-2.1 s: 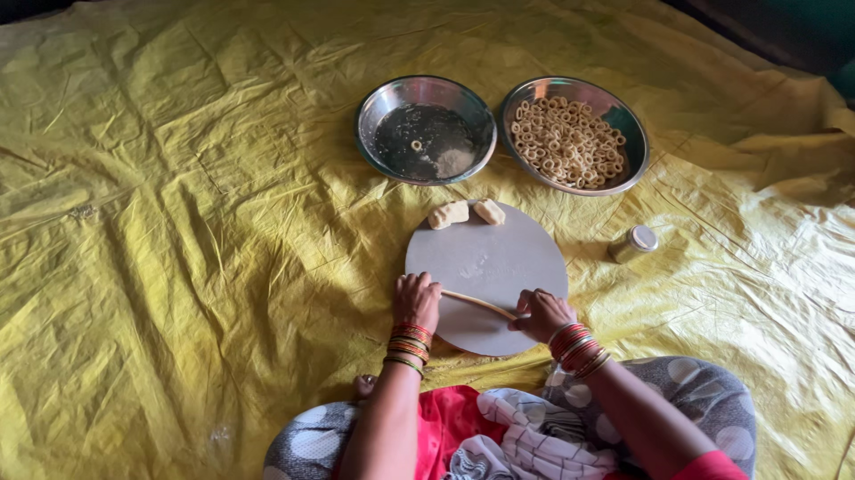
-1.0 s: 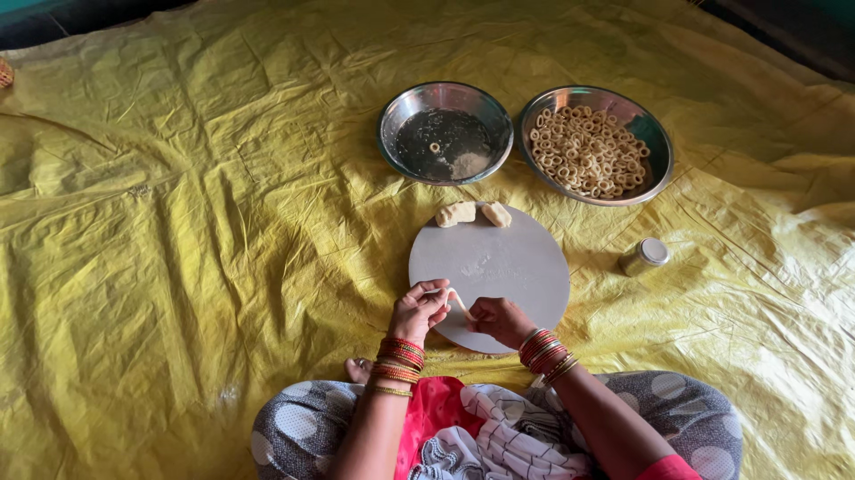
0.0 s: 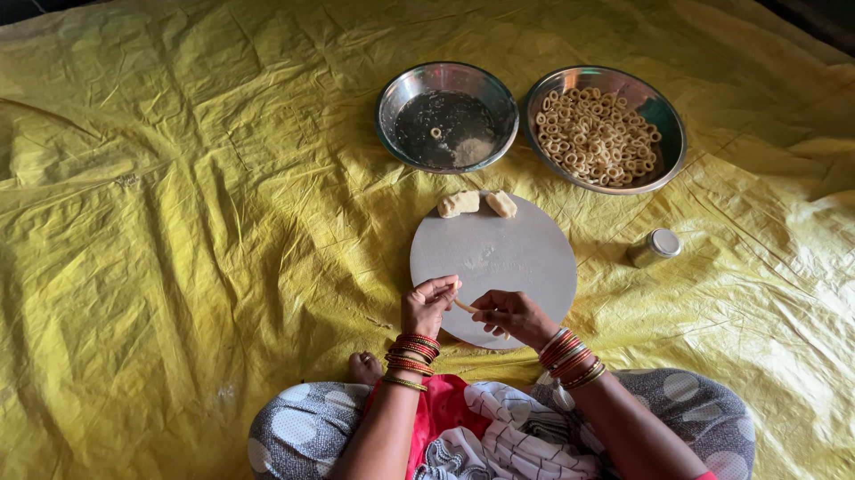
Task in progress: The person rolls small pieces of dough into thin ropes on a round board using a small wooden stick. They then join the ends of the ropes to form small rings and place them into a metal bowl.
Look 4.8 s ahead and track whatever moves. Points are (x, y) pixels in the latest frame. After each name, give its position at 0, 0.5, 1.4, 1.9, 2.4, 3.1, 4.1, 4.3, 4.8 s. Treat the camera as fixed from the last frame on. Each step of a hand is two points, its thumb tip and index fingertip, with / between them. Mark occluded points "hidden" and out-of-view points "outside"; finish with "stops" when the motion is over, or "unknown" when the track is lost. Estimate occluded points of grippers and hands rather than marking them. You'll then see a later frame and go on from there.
thin dough rope: (470, 309) (480, 306) (473, 308) (474, 307) (477, 299) (506, 309) (496, 277) stops
left hand: (455, 288)/(455, 277) (469, 304)/(469, 295) (463, 309)/(469, 297) (467, 309)/(474, 295) (468, 302)/(471, 290) (466, 300)/(470, 285) (468, 303)/(466, 283) (469, 303)/(467, 285) (472, 306)/(470, 289)
right hand: (477, 314)/(473, 311) (486, 310)/(486, 312) (479, 312)/(471, 307) (479, 306)/(475, 302) (476, 299)/(476, 294) (497, 283)/(487, 273) (479, 299)/(474, 296) stops

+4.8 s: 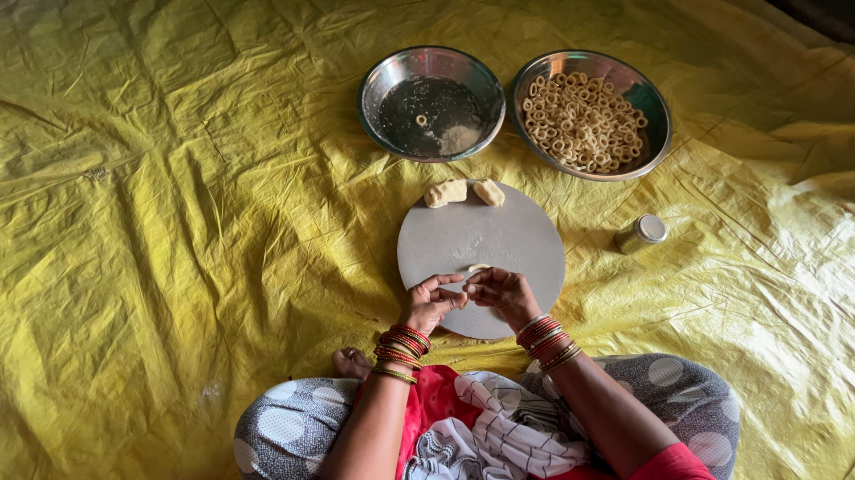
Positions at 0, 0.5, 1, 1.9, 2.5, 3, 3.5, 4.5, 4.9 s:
left hand: (465, 297)/(463, 280) (463, 296)/(460, 280) (454, 295)/(450, 275) (455, 288)/(446, 258) stops

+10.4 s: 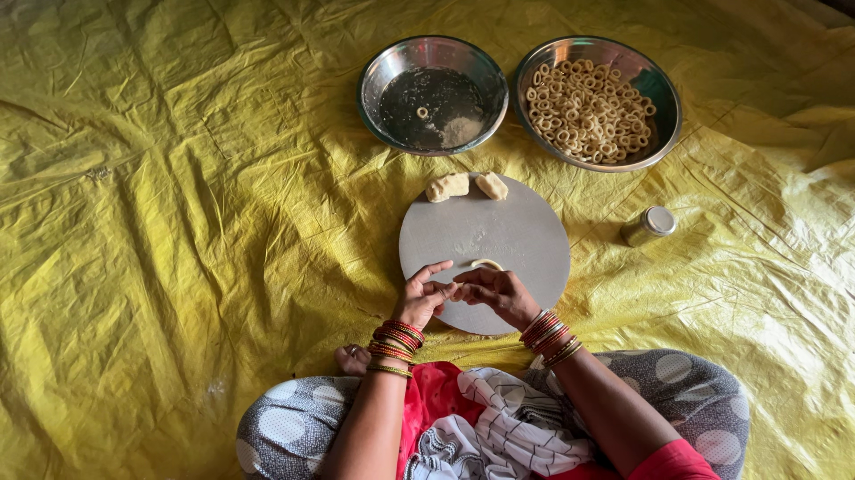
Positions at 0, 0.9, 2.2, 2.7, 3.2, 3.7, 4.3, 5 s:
small dough ring: (456, 289) (456, 288) (455, 284) (467, 270) (477, 200) (471, 199) (479, 242) (466, 158)
left hand: (456, 287)/(451, 265) (447, 278)/(443, 261) (446, 278)/(443, 263) (444, 278)/(443, 274) (446, 276)/(440, 266) (439, 270)/(434, 262) (436, 266)/(430, 256) (437, 273)/(428, 261)
right hand: (466, 288)/(456, 281) (465, 290)/(459, 284) (466, 286)/(460, 278) (479, 278)/(474, 269) (500, 201)/(502, 195) (478, 207)/(467, 193) (478, 237)/(474, 238) (508, 104)/(498, 94)

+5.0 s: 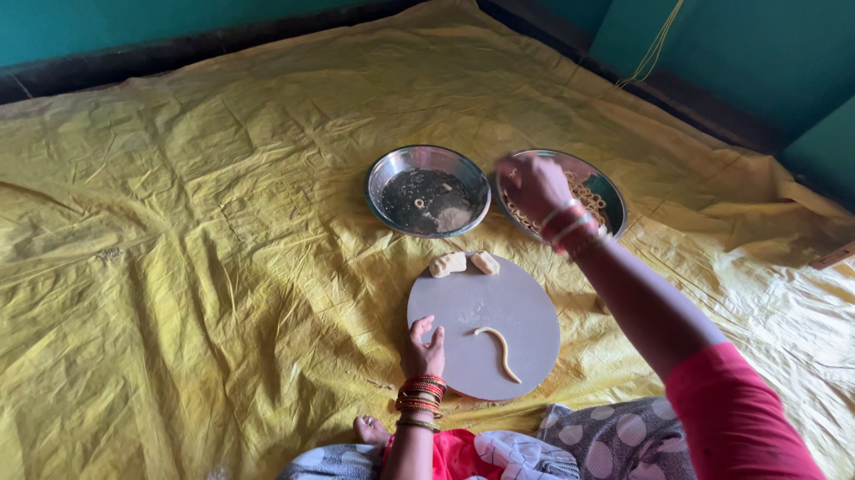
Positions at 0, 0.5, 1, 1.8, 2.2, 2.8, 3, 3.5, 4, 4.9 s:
thin dough rope: (504, 345) (499, 335) (491, 342) (471, 337) (475, 345) (475, 330) (471, 312) (478, 325) (467, 301) (484, 320)
small dough ring: (455, 225) (445, 175) stops
left hand: (441, 328)/(430, 317) (452, 336)/(441, 322) (450, 340)/(451, 325) (437, 326)/(439, 321) (429, 302)/(413, 291) (249, 307)/(234, 298) (267, 297)/(261, 288) (272, 302)/(268, 295) (276, 304)/(275, 297) (290, 295)/(284, 290)
right hand: (505, 177)/(496, 170) (494, 330)/(496, 313) (480, 336)/(478, 329) (490, 349)/(489, 344) (475, 310)/(485, 280) (404, 325)/(419, 278) (396, 285)/(418, 242) (399, 295)/(420, 251) (480, 316)/(493, 284) (471, 271)/(487, 243)

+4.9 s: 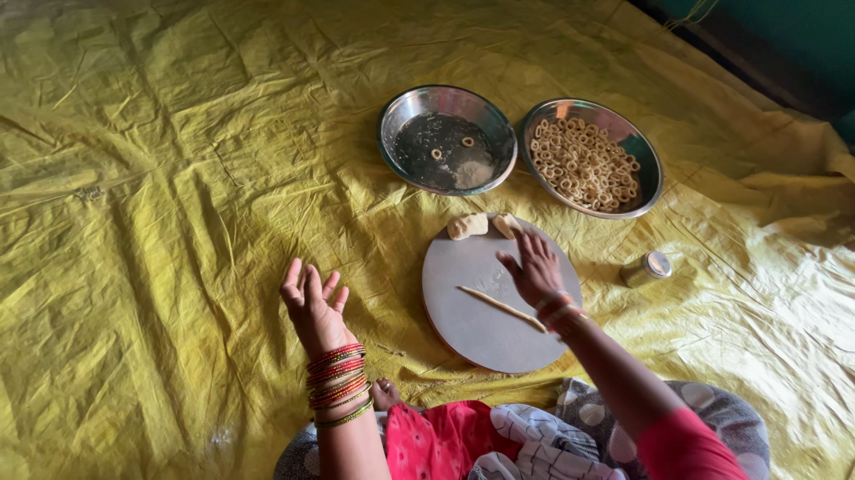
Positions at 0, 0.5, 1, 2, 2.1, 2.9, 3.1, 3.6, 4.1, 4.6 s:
thin dough rope: (505, 307) hidden hidden hidden (498, 287) (509, 282) (509, 282) (503, 285) (507, 278) (500, 309)
left hand: (308, 268)/(298, 260) (313, 259)/(302, 253) (315, 260)/(305, 255) (318, 260)/(310, 253) (317, 260)/(310, 253) (329, 256)/(325, 247) (333, 255)/(329, 245) (337, 254)/(338, 245) stops
right hand: (498, 254)/(517, 224) (447, 299)/(469, 255) (440, 310)/(463, 265) (476, 273)/(508, 239) (490, 252)/(523, 223) (532, 233)/(567, 209) (536, 236)/(571, 206) (503, 260)/(530, 230) (513, 242)/(547, 216) (526, 246)/(560, 221)

